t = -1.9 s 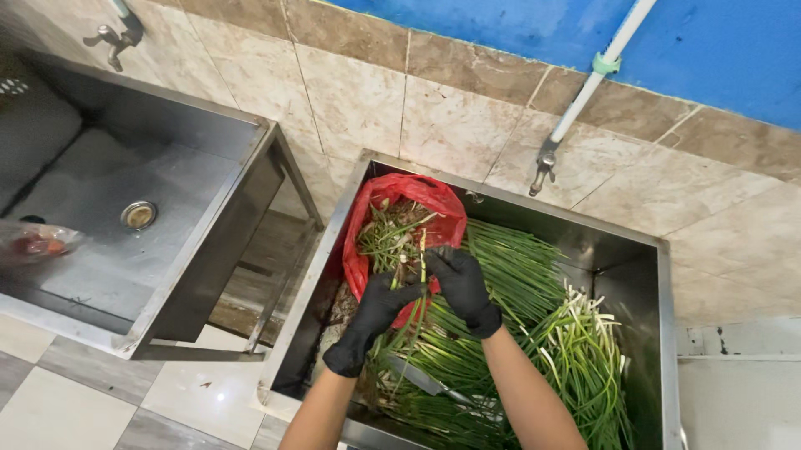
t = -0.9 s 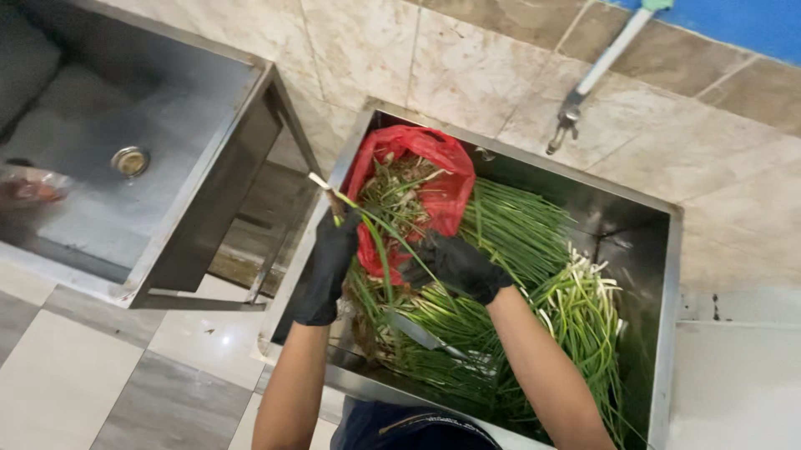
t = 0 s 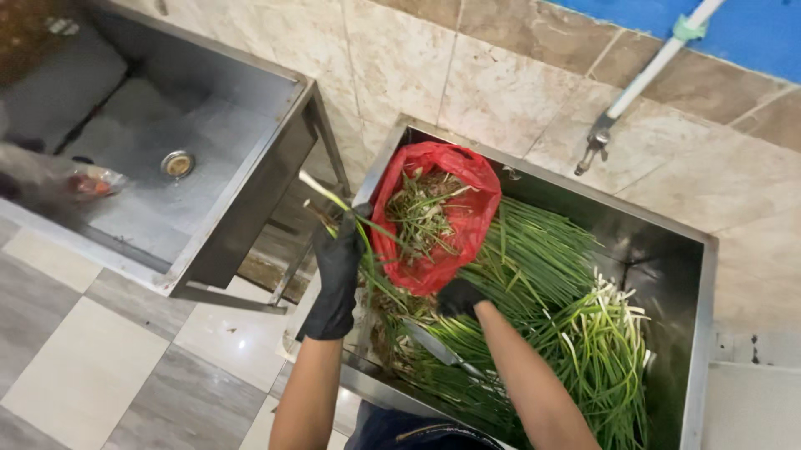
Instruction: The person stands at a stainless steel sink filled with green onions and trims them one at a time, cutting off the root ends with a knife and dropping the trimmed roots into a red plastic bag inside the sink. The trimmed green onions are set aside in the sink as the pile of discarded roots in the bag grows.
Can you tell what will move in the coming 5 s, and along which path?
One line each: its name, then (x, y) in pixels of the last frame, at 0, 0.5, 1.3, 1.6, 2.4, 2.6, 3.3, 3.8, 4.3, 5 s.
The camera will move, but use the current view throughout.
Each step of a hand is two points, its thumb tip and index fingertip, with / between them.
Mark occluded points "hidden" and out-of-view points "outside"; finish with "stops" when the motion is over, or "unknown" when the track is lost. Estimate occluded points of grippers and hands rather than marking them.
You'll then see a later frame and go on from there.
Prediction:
slender green onion: (357, 216) (359, 219) (350, 224) (388, 248) hidden hidden hidden hidden hidden hidden
green onion with long leaves: (348, 250) (347, 255) (346, 255) (362, 275) (443, 307) (463, 300) (439, 286) (405, 257) (412, 236) (473, 269)
green onion with white stem: hidden hidden hidden hidden hidden (457, 295) (414, 277) (391, 273) (385, 258) (412, 278)
left hand: (350, 216)/(361, 218) (337, 218)/(347, 213) (342, 221)/(356, 227) (383, 245)/(389, 250) (454, 289)/(453, 297) (469, 290)/(475, 296) (443, 262)/(443, 263) (401, 249)/(405, 257) (395, 219)/(396, 224) (435, 249)/(439, 246)
right hand: (427, 275)/(428, 276) (460, 248)/(431, 267) (441, 306)/(445, 299) (437, 216)/(437, 214) (529, 302)/(529, 292) (473, 279)/(475, 273) (458, 236)/(459, 239) (448, 184)/(457, 167) (449, 251)/(423, 259) (478, 289)/(471, 290)

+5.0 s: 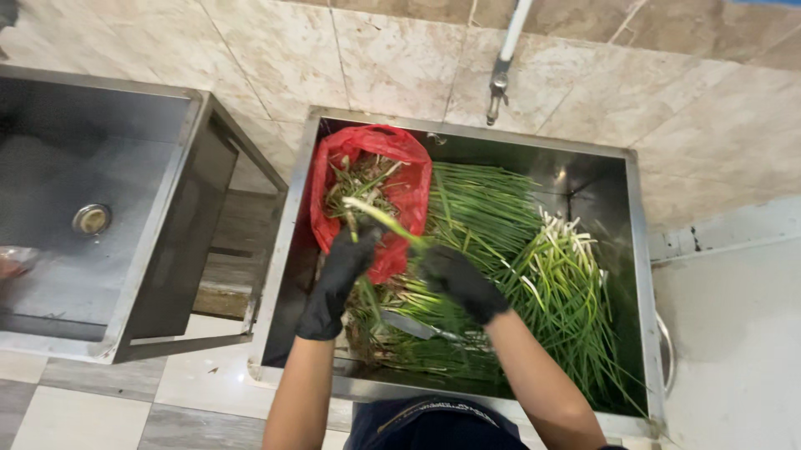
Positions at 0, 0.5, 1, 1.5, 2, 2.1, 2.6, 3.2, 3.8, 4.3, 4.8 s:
green onion with white stem: (360, 269) (418, 261) (377, 270) (362, 252) (362, 258) (360, 259) (363, 264) (357, 249) (352, 244) (337, 250) (341, 250)
left hand: (375, 234)/(380, 229) (420, 250)/(436, 240) (384, 258)/(398, 251) (354, 233)/(369, 234) (359, 238)/(370, 247) (357, 235)/(369, 243) (367, 240)/(374, 241) (363, 244)/(365, 239) (316, 219)/(335, 214) (296, 210)/(310, 206) (333, 223)/(347, 215)
right hand: (429, 261)/(423, 263) (501, 270)/(504, 256) (399, 228)/(397, 231) (364, 203)/(362, 196) (390, 181)/(387, 181) (389, 166)/(388, 169) (369, 225)/(365, 228) (361, 214)/(357, 215) (380, 199)/(356, 217) (378, 241)/(360, 256) (368, 221)/(370, 233)

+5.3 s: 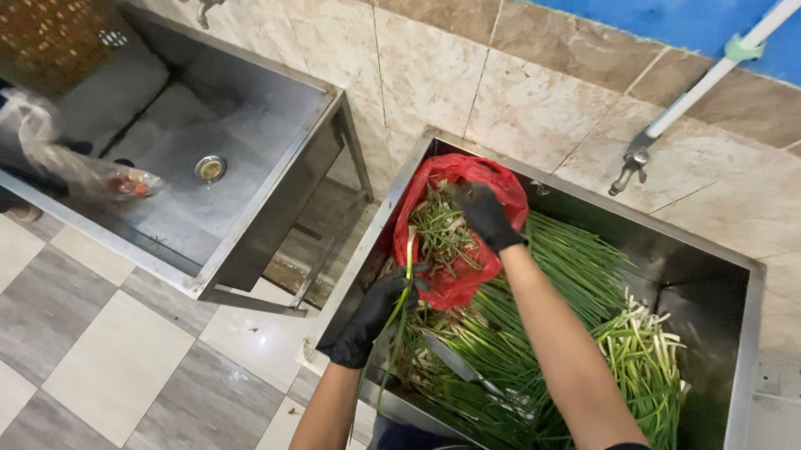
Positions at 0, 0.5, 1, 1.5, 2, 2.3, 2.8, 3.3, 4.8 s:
green onion with white stem: (405, 294) (425, 279) (418, 268) (412, 268) (431, 272) (445, 286) (404, 285) (424, 274) (422, 259)
left hand: (406, 281)/(423, 272) (425, 284)/(424, 257) (405, 258)/(416, 239) (396, 249)/(409, 233) (431, 263)/(442, 258) (455, 283)/(457, 260) (428, 274)/(428, 260) (429, 277)/(428, 263) (399, 211)/(408, 214)
right hand: (476, 178)/(470, 184) (426, 275)/(430, 265) (463, 274)/(446, 273) (479, 274)/(450, 288) (457, 264)/(456, 250) (459, 250)/(460, 247) (452, 261)/(451, 259) (446, 243)/(441, 246) (482, 333)/(477, 341)

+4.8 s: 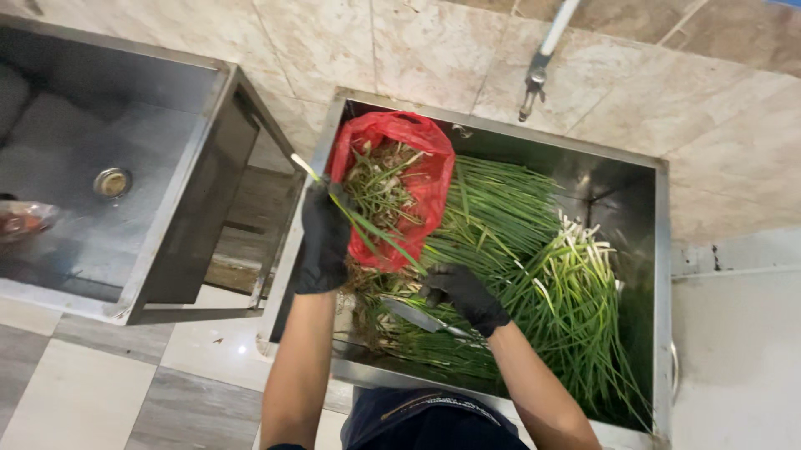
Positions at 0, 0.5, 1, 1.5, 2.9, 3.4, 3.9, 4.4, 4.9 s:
green onion with white stem: (353, 219) (381, 289) (358, 267) hidden hidden hidden hidden hidden hidden
thin green onion: hidden hidden hidden hidden (627, 349) (634, 340) (647, 372) (715, 319) hidden
left hand: (316, 175)/(327, 177) (377, 279)/(377, 279) (351, 268)/(358, 262) (396, 349)/(399, 332) (607, 360)/(602, 334) unknown
right hand: (429, 277)/(426, 286) (376, 256)/(377, 257) (369, 195)/(360, 194) (642, 312)/(649, 311) (617, 410)/(616, 411) (603, 319)/(613, 312) (616, 365)/(618, 371) (675, 333)/(683, 340) (516, 349)/(514, 346)

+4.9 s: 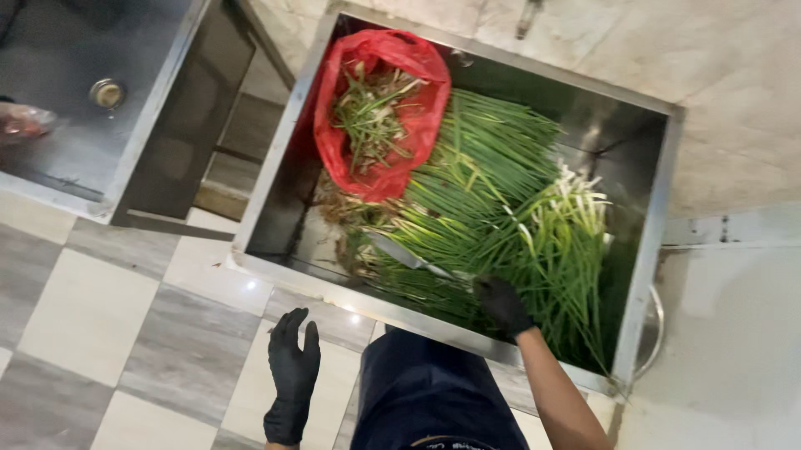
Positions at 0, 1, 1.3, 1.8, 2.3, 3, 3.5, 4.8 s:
steel kitchen knife: (411, 259) (408, 261) (407, 262) (442, 271) (395, 192) (406, 161) (458, 277) (445, 269)
small bunch of green onions: hidden (382, 230) (318, 215) (345, 186) (370, 200) (364, 190) (370, 200) (347, 170)
left hand: (315, 324)/(306, 310) (392, 239)/(398, 230) (321, 205)/(328, 197) (350, 167)/(353, 155) (382, 188)/(383, 184) (374, 170)/(378, 163) (363, 162)/(378, 159) (341, 135)/(351, 125)
right hand: (475, 283)/(475, 280) (427, 232)/(427, 211) (426, 273)/(431, 263) (440, 282)/(443, 277) (412, 205)/(420, 200) (411, 183)/(423, 188) (447, 285)/(464, 287) (374, 110)/(376, 93)

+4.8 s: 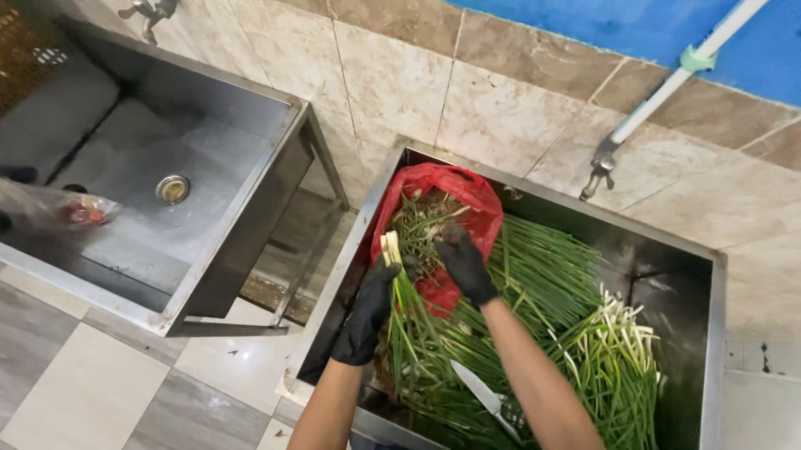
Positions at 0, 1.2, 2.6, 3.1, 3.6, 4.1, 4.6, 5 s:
small bunch of green onions: (403, 297) (449, 265) (423, 269) (407, 257) (428, 258) (415, 263) (397, 282) (418, 328)
left hand: (401, 264)/(410, 254) (456, 246)/(458, 241) (420, 256)/(421, 246) (385, 231)/(383, 237) (407, 228)/(412, 229) (396, 238)/(399, 231) (402, 265)/(401, 268) (448, 295)/(451, 294)
right hand: (436, 245)/(437, 228) (486, 267)/(467, 266) (442, 263)/(441, 268) (469, 254)/(419, 270) (495, 317)/(468, 298) (462, 306)/(458, 313) (444, 273)/(442, 266) (519, 305)/(514, 290)

